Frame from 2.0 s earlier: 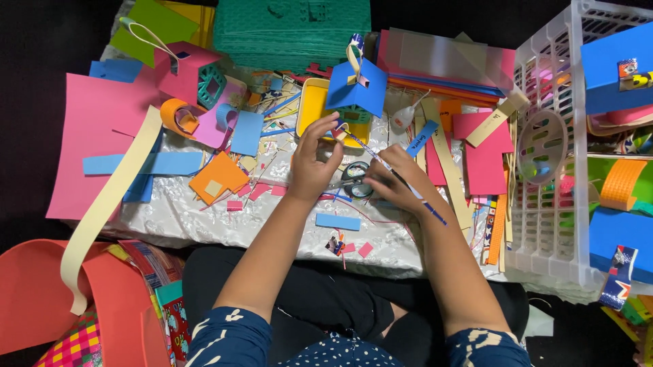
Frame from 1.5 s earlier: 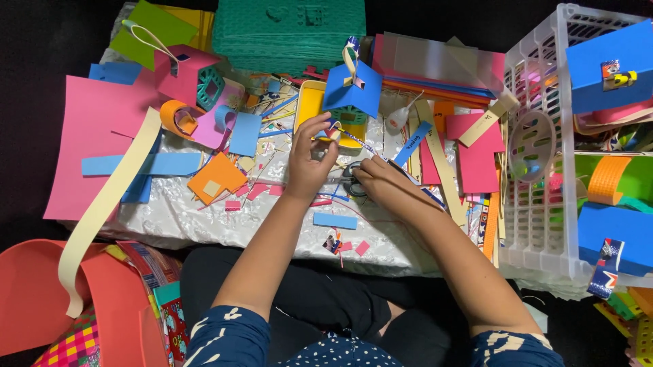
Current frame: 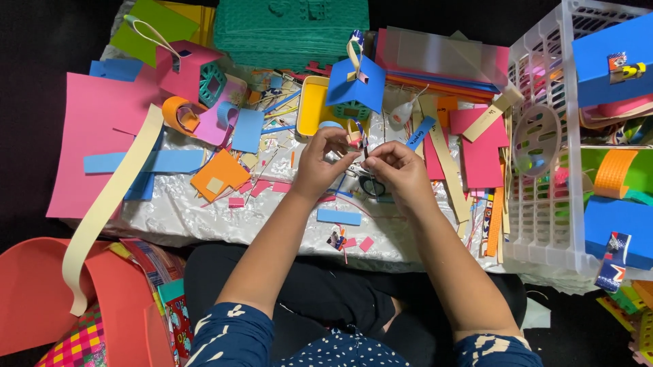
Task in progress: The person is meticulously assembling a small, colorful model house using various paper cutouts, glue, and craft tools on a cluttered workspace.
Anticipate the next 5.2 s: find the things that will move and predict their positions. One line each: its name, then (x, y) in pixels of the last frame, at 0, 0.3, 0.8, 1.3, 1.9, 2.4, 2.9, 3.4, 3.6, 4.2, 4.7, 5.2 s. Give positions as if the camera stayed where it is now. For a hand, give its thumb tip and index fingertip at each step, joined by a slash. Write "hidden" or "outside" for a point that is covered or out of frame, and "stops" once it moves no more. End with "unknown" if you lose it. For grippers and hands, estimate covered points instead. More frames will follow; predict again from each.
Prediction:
patterned paper strip loop with pink tab: (358, 137) (358, 137) (357, 134) (356, 135) (362, 139) (364, 143) (355, 154) (360, 152) (360, 151) (360, 145) (358, 143) (365, 152)
black-handled scissors: (366, 180) (366, 180) (366, 180) (366, 180) (366, 180) (366, 180) (366, 180) (366, 180) (366, 180) (364, 175) (390, 188) (373, 194)
left hand: (358, 155)/(345, 134) (357, 153)/(350, 135) (355, 151)/(352, 138) (356, 152)/(353, 140) (357, 158)/(353, 140) (346, 146)/(342, 132) (348, 145)/(350, 143) (354, 154)/(353, 150) (354, 152)/(353, 145) (356, 150)/(353, 144) (352, 146)/(349, 140) (366, 155)/(363, 151)
right hand: (368, 161)/(372, 152) (372, 157)/(375, 151) (378, 156)/(376, 141) (379, 155)/(370, 140) (364, 156)/(379, 133) (368, 159)/(379, 135) (364, 167)/(364, 148) (368, 165)/(362, 153) (381, 158)/(381, 137) (367, 185)/(371, 169) (393, 207)/(396, 196) (365, 197)/(365, 203)

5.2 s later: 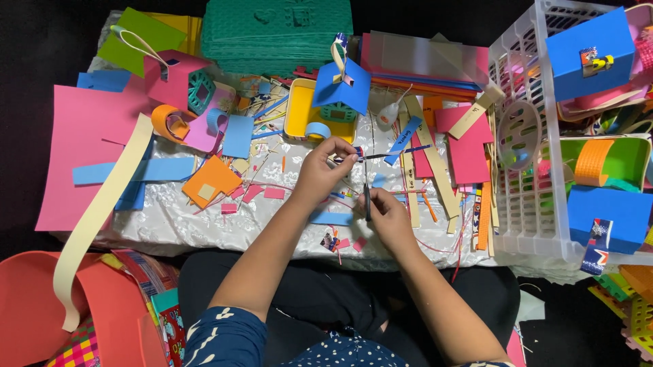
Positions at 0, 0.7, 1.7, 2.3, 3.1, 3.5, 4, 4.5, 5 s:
patterned paper strip loop with pink tab: (357, 155) (360, 159) (347, 164) (348, 144) (344, 149) (351, 151) (356, 155) (358, 152) (352, 148)
left hand: (358, 158)/(355, 154) (358, 163)/(358, 159) (348, 169)/(348, 150) (351, 160)/(343, 134) (346, 164)/(342, 131) (349, 165)/(346, 140) (350, 164)/(351, 141) (351, 167)/(351, 147) (351, 163)/(353, 155)
right hand: (359, 199)/(359, 205) (362, 203)/(361, 212) (351, 172)/(351, 171) (356, 148)/(362, 145) (350, 158)/(351, 147) (353, 161)/(352, 156) (359, 163)/(360, 158) (353, 161)/(354, 157) (359, 160)/(359, 151)

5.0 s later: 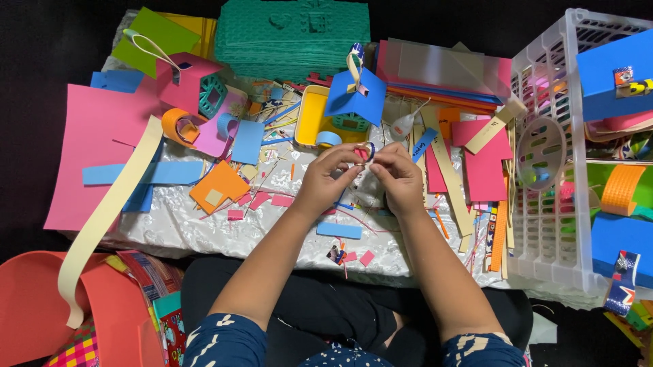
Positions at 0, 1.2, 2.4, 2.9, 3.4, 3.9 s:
patterned paper strip loop with pink tab: (363, 153) (315, 203) (361, 173) (363, 167) (367, 169) (355, 176)
left hand: (362, 169)/(364, 160) (305, 210)/(311, 203) (346, 169)/(356, 162) (356, 180)/(359, 162) (357, 168)/(362, 160) (348, 156)/(348, 157)
right hand: (370, 165)/(371, 157) (395, 140)/(411, 124) (371, 174)/(368, 174) (372, 170)/(370, 168) (361, 176)/(363, 175) (370, 168)/(357, 163)

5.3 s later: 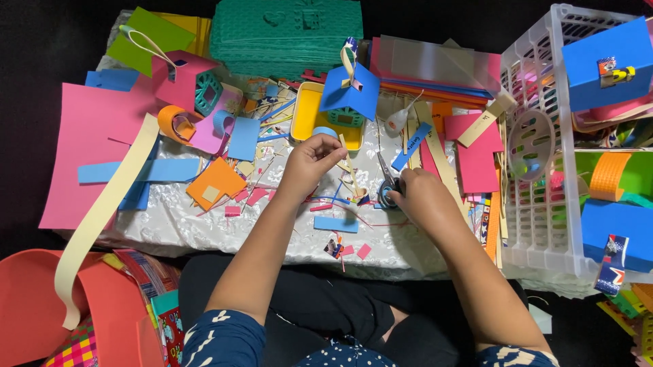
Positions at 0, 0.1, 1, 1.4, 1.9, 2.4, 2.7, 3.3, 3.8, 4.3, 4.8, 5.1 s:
black-handled scissors: (388, 183) (388, 183) (350, 183) (349, 182) (349, 182) (358, 188) (358, 187) (355, 177) stops
left hand: (345, 152)/(344, 147) (344, 152)/(343, 149) (335, 149)/(334, 149) (336, 149)/(337, 149) (334, 150)/(335, 150) (335, 149)/(337, 148) (334, 149)/(336, 149) (337, 153)/(339, 152) (338, 154)/(340, 154) (338, 154)/(339, 154) (332, 149)/(333, 144) (329, 149)/(331, 149)
right hand: (394, 196)/(404, 189) (393, 199)/(405, 191) (351, 200)/(352, 187) (352, 197)/(352, 186) (345, 197)/(349, 189) (343, 194)/(351, 192) (344, 193)/(354, 191) (343, 191)/(356, 189) (345, 189)/(357, 187) stops

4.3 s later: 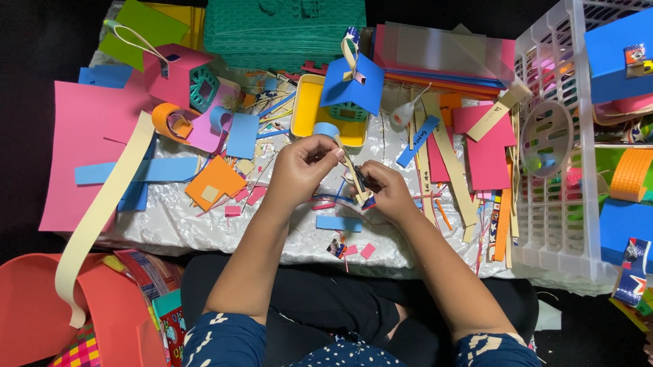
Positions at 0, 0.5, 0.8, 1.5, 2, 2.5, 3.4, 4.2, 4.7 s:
patterned paper strip loop with pink tab: (358, 186) (354, 188) (354, 190) (358, 195) (361, 196) (361, 202) (355, 179) (365, 165) (371, 168)
black-handled scissors: (359, 180) (357, 178) (357, 177) (358, 178) (358, 179) (359, 180) (387, 162) (385, 174) (385, 174)
left hand: (338, 155)/(340, 155) (333, 150)/(334, 144) (329, 150)/(331, 149) (336, 153)/(338, 153) (336, 155)/(340, 154) (340, 161)/(343, 162) (325, 150)/(327, 146) (359, 180)/(361, 147) (368, 186)/(370, 153)
right hand: (348, 188)/(360, 189) (348, 188)/(362, 188) (351, 187)/(364, 187) (353, 185)/(365, 187) (352, 190)/(367, 188) (350, 188)/(367, 188) (394, 174)/(400, 159) (382, 147)/(387, 147) (384, 145)/(389, 145)

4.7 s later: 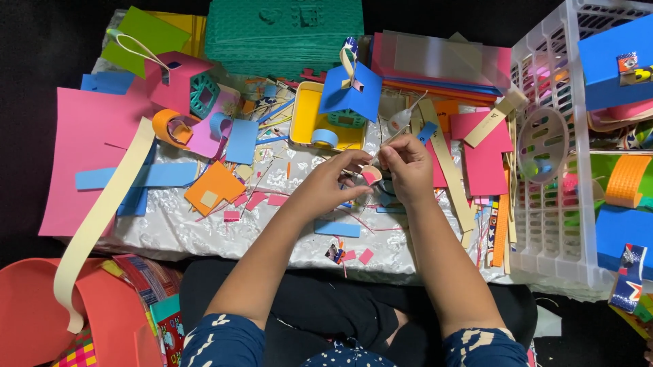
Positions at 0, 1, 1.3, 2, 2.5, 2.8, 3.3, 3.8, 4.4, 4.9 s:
patterned paper strip loop with pink tab: (371, 172) (338, 142) (339, 142) (355, 150) stops
small white glue bottle: (399, 120) (404, 122) (418, 127) (434, 137) (427, 139) stops
left hand: (369, 190)/(370, 157) (346, 163)/(341, 148) (344, 163)/(342, 146) (340, 164)/(342, 159) stops
right hand: (384, 149)/(389, 150) (398, 129)/(410, 121) (430, 126)/(425, 124) (435, 142)/(426, 135) (424, 144)/(421, 137) stops

